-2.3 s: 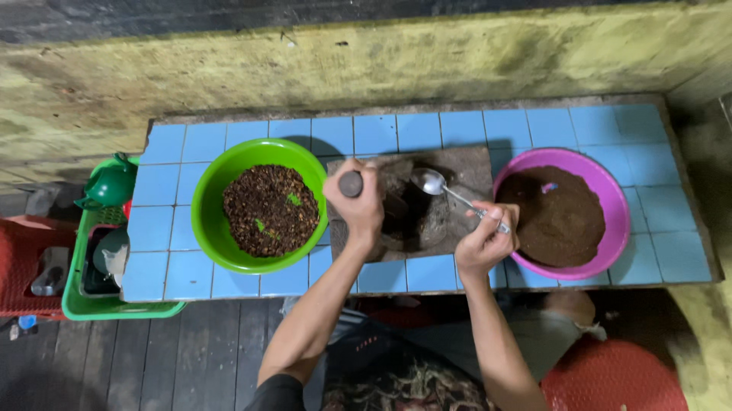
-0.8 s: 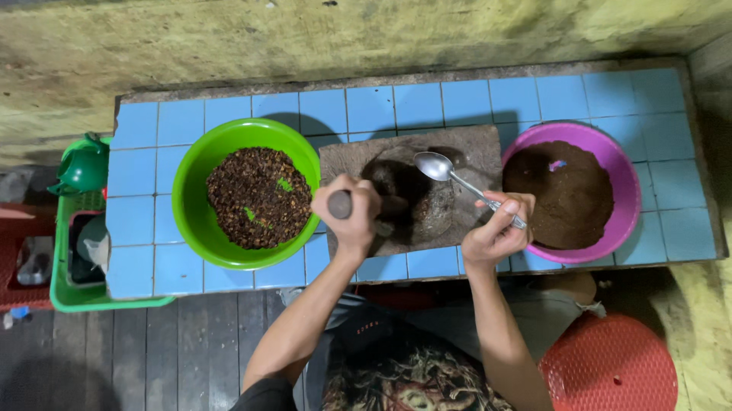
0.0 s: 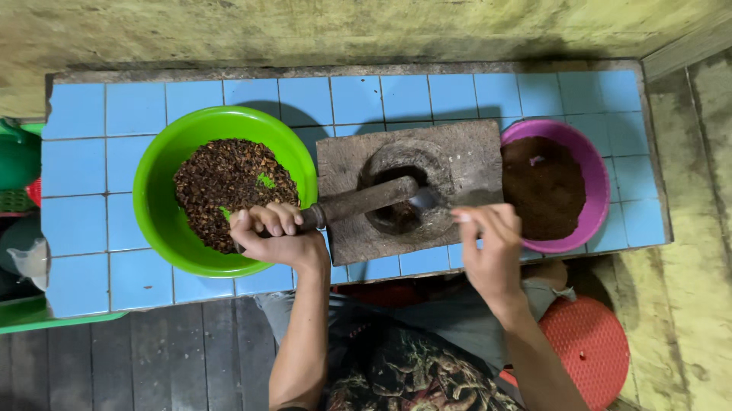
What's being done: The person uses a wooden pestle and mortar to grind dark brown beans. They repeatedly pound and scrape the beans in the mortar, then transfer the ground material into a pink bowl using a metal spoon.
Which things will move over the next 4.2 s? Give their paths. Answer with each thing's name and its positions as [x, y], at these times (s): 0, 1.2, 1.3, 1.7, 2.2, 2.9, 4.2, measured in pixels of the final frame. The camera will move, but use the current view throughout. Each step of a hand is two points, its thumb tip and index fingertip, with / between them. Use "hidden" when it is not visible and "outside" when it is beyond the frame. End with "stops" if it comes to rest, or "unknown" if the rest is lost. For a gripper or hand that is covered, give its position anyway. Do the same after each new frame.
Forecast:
dark wooden pestle: [334, 208] [335, 206] [335, 206] [336, 207] [334, 206] [334, 208] [333, 186]
metal spoon: [451, 210] [455, 220] [443, 232] [450, 189] [443, 182] [446, 185] [432, 215]
left hand: [245, 210]/[259, 235] [231, 207]/[260, 223] [230, 206]/[261, 223] [229, 206]/[263, 223] [226, 216]/[257, 226] [220, 226]/[251, 225] [215, 200]/[252, 204]
right hand: [465, 215]/[454, 218] [477, 223]/[462, 232] [457, 232]/[446, 240] [457, 199]/[448, 191] [447, 194]/[437, 185] [453, 195]/[441, 191] [449, 222]/[439, 222]

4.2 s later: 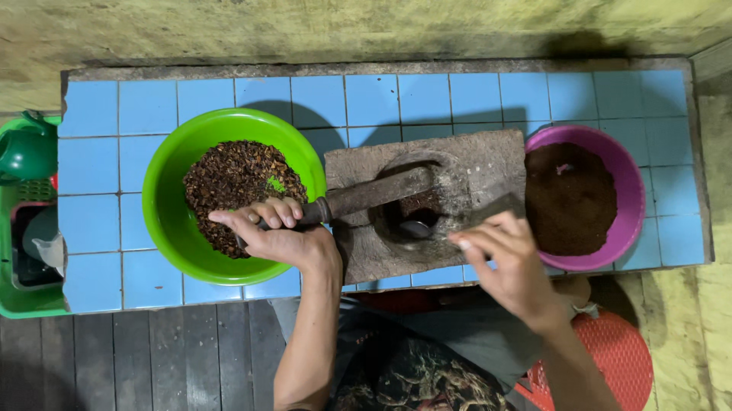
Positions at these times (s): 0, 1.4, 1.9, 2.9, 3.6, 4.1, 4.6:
dark wooden pestle: [341, 203] [340, 208] [342, 207] [359, 207] [426, 228] [437, 222] [454, 238]
metal spoon: [446, 236] [457, 222] [450, 230] [487, 210] [532, 204] [533, 200] [531, 208]
left hand: [217, 218]/[255, 221] [221, 216]/[258, 222] [222, 215]/[259, 221] [245, 188]/[273, 219] [423, 193]/[421, 229] [451, 194]/[440, 226] [466, 213]/[452, 248]
right hand: [464, 245]/[453, 243] [462, 219]/[447, 220] [459, 237]/[451, 231] [506, 205]/[489, 211] [577, 216]/[535, 214] [579, 218]/[536, 214] [578, 224]/[535, 219]

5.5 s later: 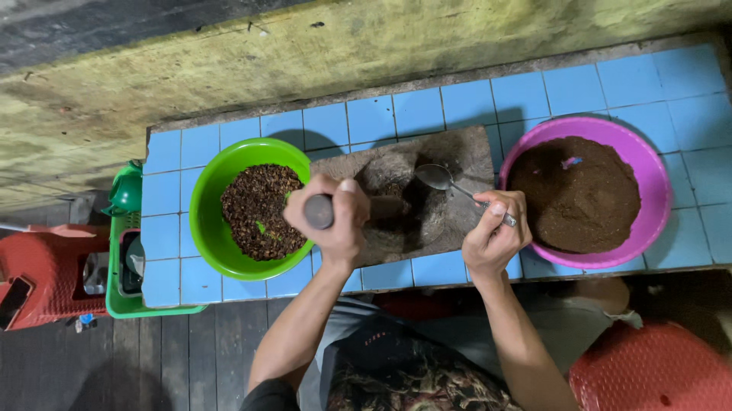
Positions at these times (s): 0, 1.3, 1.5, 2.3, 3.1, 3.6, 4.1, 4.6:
left hand: [353, 179]/[361, 209] [356, 175]/[359, 206] [371, 179]/[369, 209] [353, 175]/[353, 205] [379, 177]/[380, 208] [373, 170]/[373, 198] [368, 178]/[366, 209] [381, 176]/[381, 197]

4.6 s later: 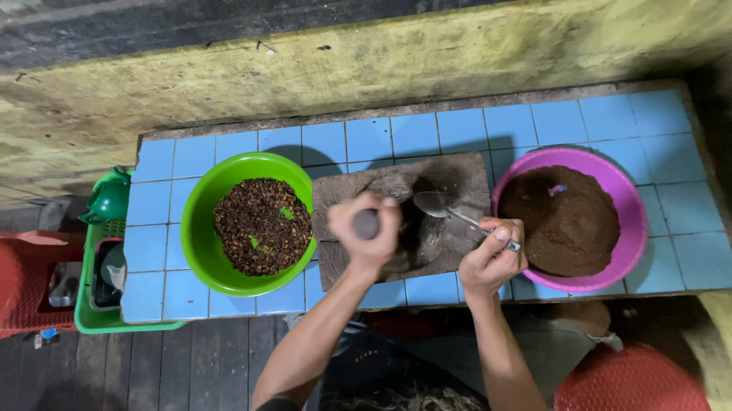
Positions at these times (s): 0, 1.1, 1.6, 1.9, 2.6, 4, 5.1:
dark wooden pestle: [381, 226] [368, 229] [364, 227] [353, 229] [345, 241] [369, 214] [373, 237]
left hand: [392, 198]/[391, 218] [375, 207]/[368, 233] [365, 201]/[362, 230] [353, 200]/[353, 233] [343, 220]/[340, 249] [377, 187]/[373, 217] [417, 233]/[374, 228]

